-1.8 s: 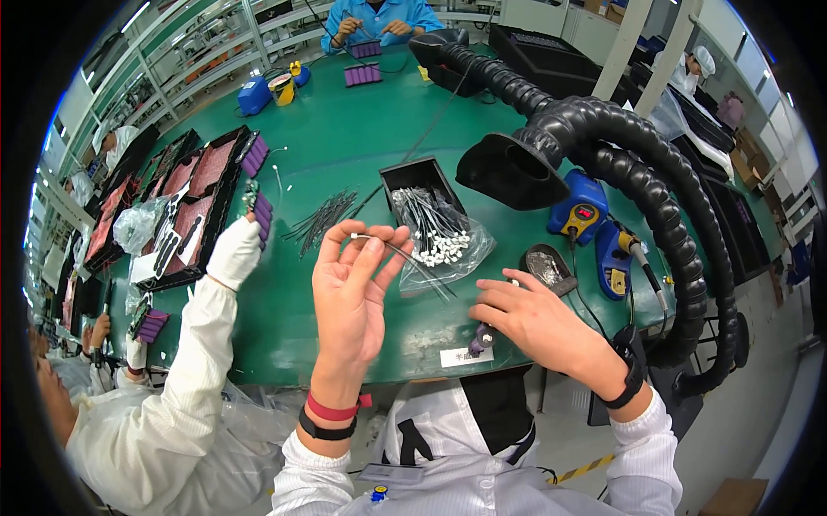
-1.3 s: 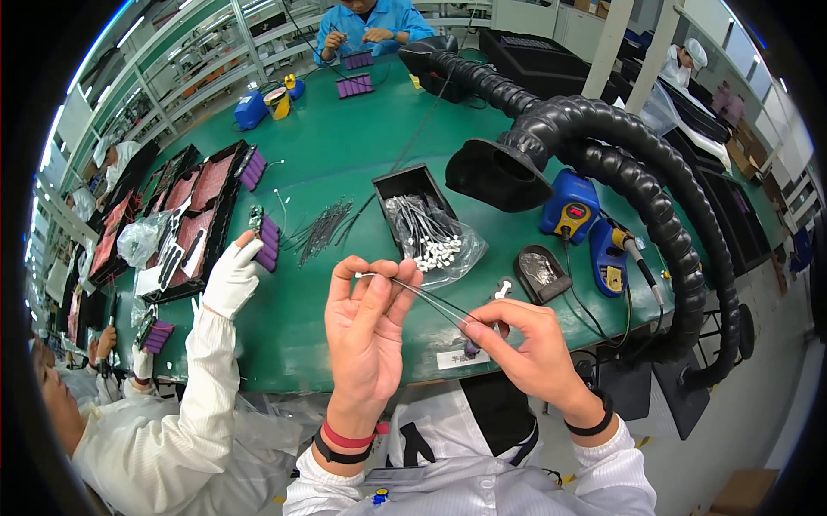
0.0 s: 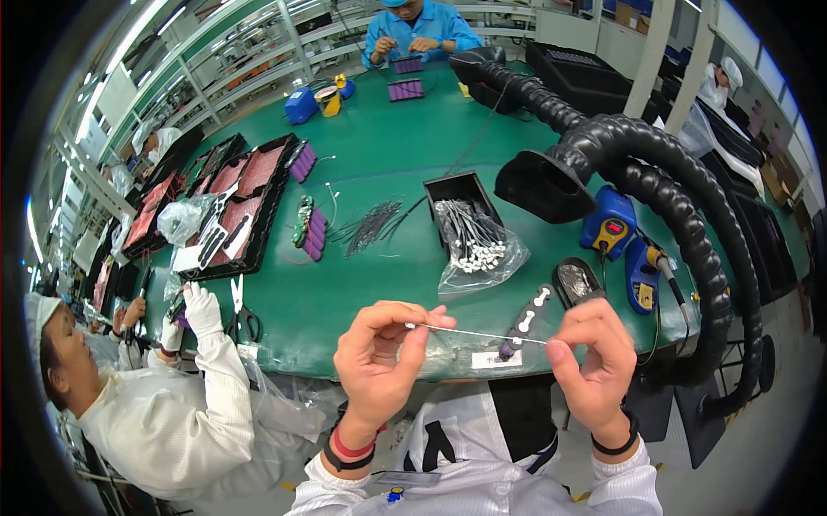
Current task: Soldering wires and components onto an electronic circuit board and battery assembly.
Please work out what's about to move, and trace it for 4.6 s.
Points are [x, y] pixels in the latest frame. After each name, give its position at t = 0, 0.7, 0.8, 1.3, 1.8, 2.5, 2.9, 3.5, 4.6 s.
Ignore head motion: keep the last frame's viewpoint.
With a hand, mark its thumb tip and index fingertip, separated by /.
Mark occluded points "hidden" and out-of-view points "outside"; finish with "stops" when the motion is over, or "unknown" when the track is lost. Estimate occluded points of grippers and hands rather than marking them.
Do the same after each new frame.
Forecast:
black and white wire harness with white connector: [476, 333] [505, 322] [511, 320] [482, 309] [440, 297] stops
soldering iron with gray and black handle: [667, 270] [667, 270] [667, 270] [667, 270] [679, 293] [587, 317] [582, 318] [577, 317] [575, 315]
left hand: [420, 330]/[416, 319] [497, 330]/[505, 320] [499, 326]/[507, 318] [504, 319]/[517, 305] [511, 319]/[521, 308] [515, 322]/[528, 310] [516, 321]/[528, 309] [517, 323]/[528, 308] [520, 327]/[527, 308]
right hand: [547, 346]/[557, 343] [517, 329]/[523, 324] [527, 325]/[532, 321] [652, 294]/[659, 289] [675, 299]/[683, 292] [580, 354]/[591, 330] [577, 352]/[587, 329] stops

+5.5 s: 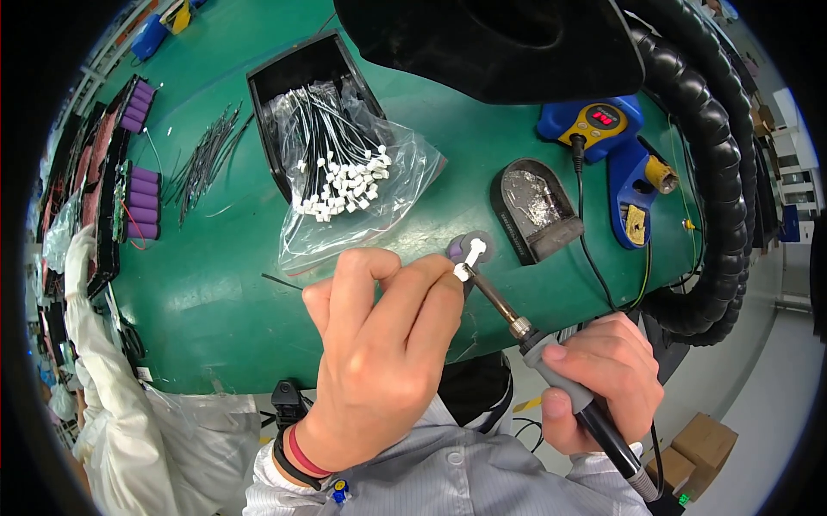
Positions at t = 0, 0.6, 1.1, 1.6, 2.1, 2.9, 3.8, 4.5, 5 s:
purple battery pack with black holder: [465, 277] [465, 277] [448, 304] [476, 307] [494, 306] stops
black and white wire harness with white connector: [288, 284] [288, 282] [282, 278] [383, 310] [388, 351] [427, 387] [422, 390] [427, 393] [427, 386]
soldering iron with gray and black handle: [550, 362] [526, 352] [493, 330] [538, 337] [571, 340] [554, 410] [578, 398] [582, 419] [569, 436]
left hand: [434, 311]/[443, 286] [431, 307]/[447, 286] [426, 298]/[437, 283] [398, 308]/[415, 269] [379, 327]/[396, 294] [402, 362]/[391, 300] [403, 369]/[374, 304] [396, 364]/[365, 297] [386, 356]/[365, 303]
right hand: [534, 381]/[552, 350] [450, 383]/[480, 384] [386, 345]/[452, 362] [443, 334]/[503, 361] [475, 342]/[538, 364] [458, 427]/[515, 453] [469, 419]/[542, 429] [466, 424]/[536, 458] [483, 423]/[493, 459]

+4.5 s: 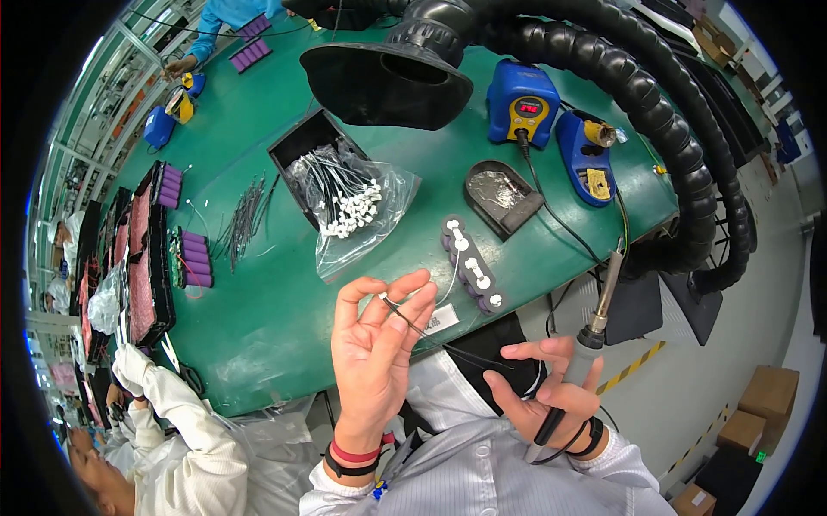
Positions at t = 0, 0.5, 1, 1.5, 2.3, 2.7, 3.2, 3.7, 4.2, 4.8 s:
black and white wire harness with white connector: [437, 343] [440, 343] [441, 343] [439, 337] [436, 342] [413, 304] [397, 282] [397, 264] stops
soldering iron with gray and black handle: [584, 351] [585, 377] [589, 361] [605, 356] [632, 346] [573, 313] [584, 293] [593, 298] [564, 311] [553, 312]
left hand: [407, 319]/[379, 277] [399, 316]/[379, 281] [399, 314]/[377, 281] [403, 318]/[377, 280] [393, 331]/[375, 286] [467, 352]/[479, 331] [452, 317]/[465, 306] [434, 287]/[459, 265] [440, 290]/[462, 265] [444, 295]/[461, 267]
right hand: [486, 383]/[544, 388] [503, 381]/[517, 411] [507, 374]/[552, 393] [515, 370]/[566, 391] [525, 374]/[583, 397] [489, 352]/[529, 377] [505, 332]/[543, 327] [621, 323]/[613, 272] [567, 331]/[572, 299] [554, 333]/[561, 304]

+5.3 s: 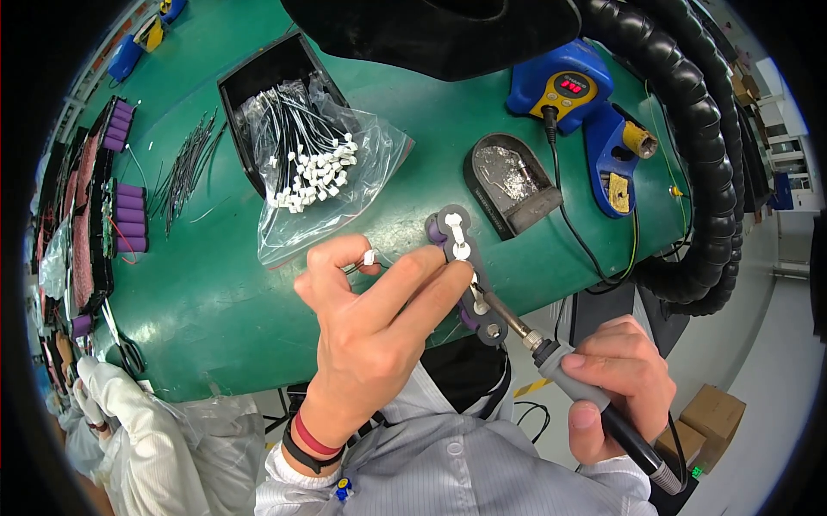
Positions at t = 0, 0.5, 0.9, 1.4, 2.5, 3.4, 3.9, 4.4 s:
black and white wire harness with white connector: [368, 261] [373, 275] [373, 276] [371, 276] [372, 264] [384, 265] [383, 271] [378, 261]
soldering iron with gray and black handle: [567, 369] [565, 372] [578, 375] [577, 367] [564, 375] [563, 377] [600, 362] [541, 334]
left hand: [427, 301]/[453, 271] [425, 305]/[449, 273] [429, 306]/[447, 270] [425, 301]/[453, 272] [433, 283]/[454, 273] [436, 296]/[455, 273] [426, 292]/[455, 276] [430, 290]/[454, 270]
right hand: [562, 398]/[574, 359] [561, 400]/[573, 360] [577, 411]/[589, 364] [576, 411]/[589, 364] [558, 405]/[571, 362] [557, 409]/[568, 368] [592, 417]/[592, 374] [458, 339]/[502, 361]

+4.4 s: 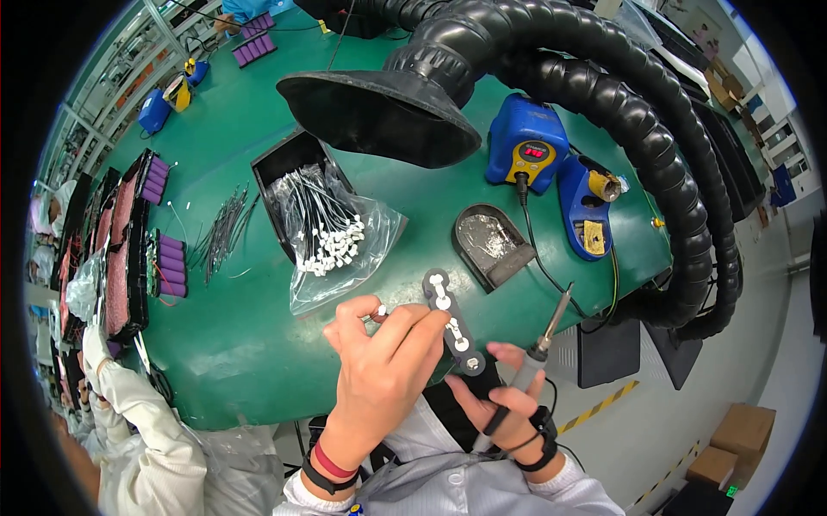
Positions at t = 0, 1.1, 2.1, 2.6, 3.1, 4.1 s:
purple battery pack with black holder: [452, 322] [441, 340] [444, 322] stops
black and white wire harness with white connector: [382, 313] [448, 390] [417, 403] [409, 387] [427, 397] [435, 350]
soldering iron with gray and black handle: [527, 370] [442, 320] [543, 390] [473, 386] [492, 368] [575, 378]
left hand: [426, 336]/[441, 318] [421, 422]/[434, 410] [403, 406]/[402, 397] [409, 397]/[409, 387] [403, 390]/[397, 375] [423, 338]/[426, 330]
right hand: [455, 379]/[493, 395] [459, 354]/[431, 338] [477, 413]/[505, 426] [432, 416]/[465, 419] [437, 405]/[476, 406] [549, 416]/[566, 367]

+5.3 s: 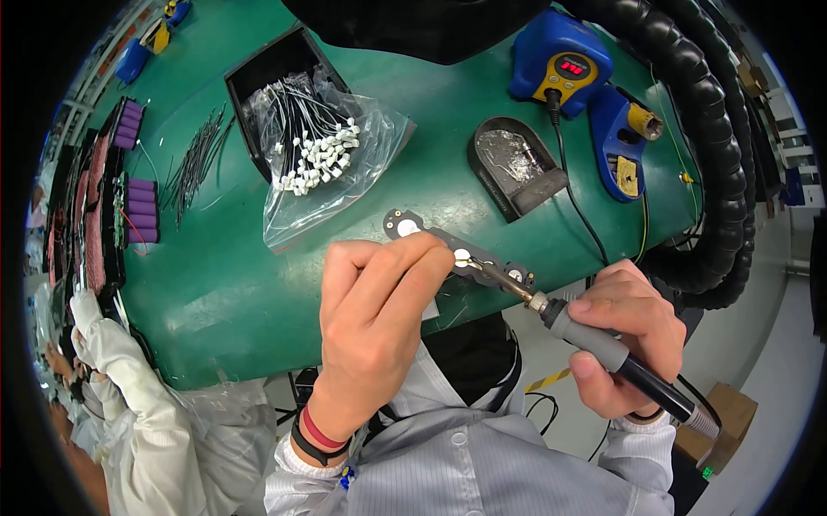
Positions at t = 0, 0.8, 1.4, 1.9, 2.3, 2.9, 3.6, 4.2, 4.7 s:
purple battery pack with black holder: [460, 254] [460, 254] [460, 254] [460, 254] [460, 254] [460, 254] [454, 255] [444, 274] [444, 274]
black and white wire harness with white connector: [457, 303] [458, 307] [457, 306] [461, 306] [461, 306] [459, 303] [439, 315] [384, 288] [399, 278]
soldering iron with gray and black handle: [580, 332] [580, 331] [579, 330] [580, 329] [580, 328] [612, 324] [532, 272] [545, 322] [551, 341]
left hand: [422, 286]/[442, 252] [425, 293]/[442, 254] [432, 293]/[440, 252] [434, 293]/[440, 254] [432, 290]/[440, 254] [430, 293]/[441, 255] [427, 303]/[444, 279] [390, 270]/[383, 255] [416, 269]/[408, 261]
right hand: [563, 353]/[583, 310] [566, 356]/[581, 312] [564, 354]/[582, 310] [565, 355]/[583, 306] [566, 354]/[582, 307] [588, 351]/[601, 305] [484, 298]/[507, 302] [478, 348]/[503, 343] [529, 361]/[549, 310]

